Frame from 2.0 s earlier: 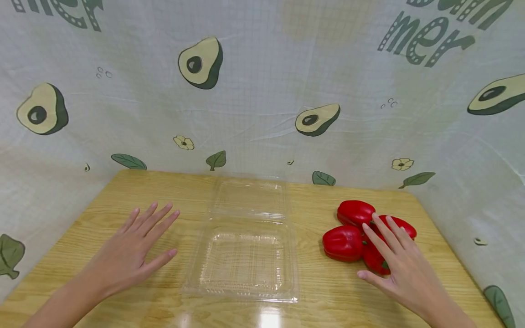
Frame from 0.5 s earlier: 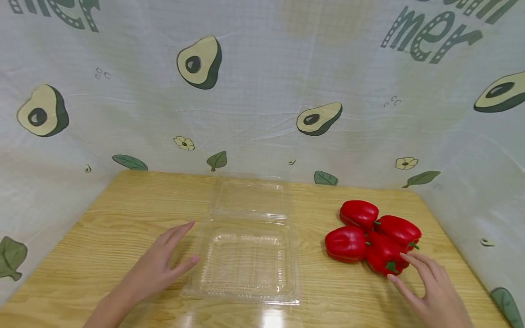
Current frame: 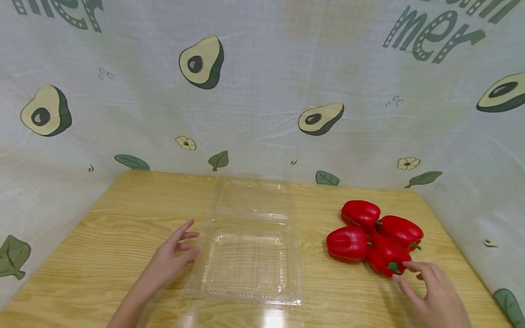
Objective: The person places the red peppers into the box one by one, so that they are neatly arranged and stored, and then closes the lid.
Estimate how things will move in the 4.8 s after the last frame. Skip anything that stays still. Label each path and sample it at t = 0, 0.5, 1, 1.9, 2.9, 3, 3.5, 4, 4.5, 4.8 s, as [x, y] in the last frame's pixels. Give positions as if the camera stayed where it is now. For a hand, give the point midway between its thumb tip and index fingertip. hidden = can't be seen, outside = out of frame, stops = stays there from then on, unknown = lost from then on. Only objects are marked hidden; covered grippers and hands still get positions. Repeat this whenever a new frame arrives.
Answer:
red bell pepper: [388, 255] [388, 255] [388, 255] [388, 254] [394, 253] [395, 253] [398, 248] [391, 248] [375, 247] [359, 248]
right hand: [404, 278] [408, 279] [405, 276] [403, 276] [420, 275] [422, 275] [426, 272] [418, 270] [400, 270] [383, 269]

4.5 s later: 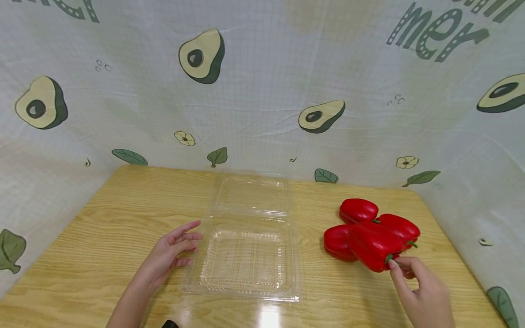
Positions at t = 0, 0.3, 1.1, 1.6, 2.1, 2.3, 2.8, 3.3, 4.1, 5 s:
red bell pepper: [375, 246] [359, 247] [313, 252] [291, 254] [277, 250] [273, 250] [265, 256] [253, 263] [240, 263] [221, 266]
right hand: [398, 268] [381, 267] [336, 273] [312, 272] [295, 262] [288, 258] [270, 258] [256, 262] [233, 269] [228, 275]

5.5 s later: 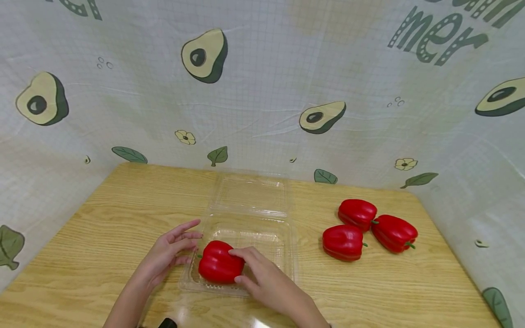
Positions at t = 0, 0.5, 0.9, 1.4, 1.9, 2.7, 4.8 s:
right hand: [231, 271] [234, 267] [233, 267] [240, 263] [244, 260] [267, 254] [360, 238]

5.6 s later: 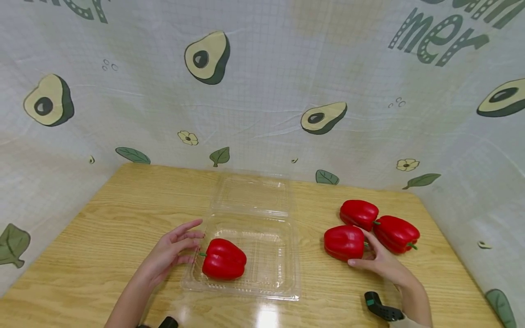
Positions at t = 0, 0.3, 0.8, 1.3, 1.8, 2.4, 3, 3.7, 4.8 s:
red bell pepper: [345, 243] [345, 243] [345, 243] [343, 242] [343, 242] [344, 241] [346, 240] [347, 232] [334, 227]
right hand: [357, 247] [355, 248] [355, 249] [354, 248] [356, 247] [357, 247] [358, 244] [362, 237] [347, 230]

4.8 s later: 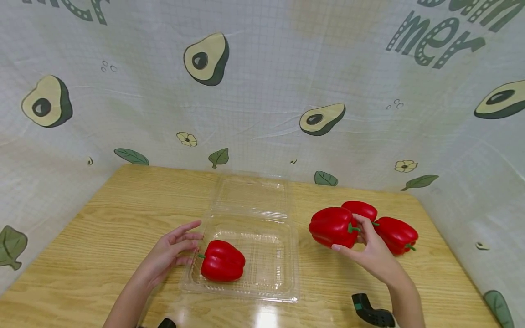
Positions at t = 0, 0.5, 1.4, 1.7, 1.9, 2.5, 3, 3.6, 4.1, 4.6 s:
red bell pepper: [333, 228] [327, 228] [306, 239] [301, 241] [299, 242] [286, 247] [274, 253] [268, 264] [267, 266] [267, 269]
right hand: [346, 232] [336, 231] [308, 242] [303, 244] [300, 244] [287, 248] [270, 255] [257, 266] stops

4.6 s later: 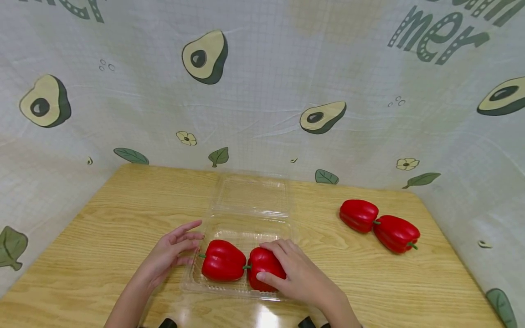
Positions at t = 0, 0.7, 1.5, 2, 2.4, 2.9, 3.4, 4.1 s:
right hand: [258, 265] [258, 273] [251, 271] [232, 273] [220, 268] [217, 265] [218, 266] [234, 264]

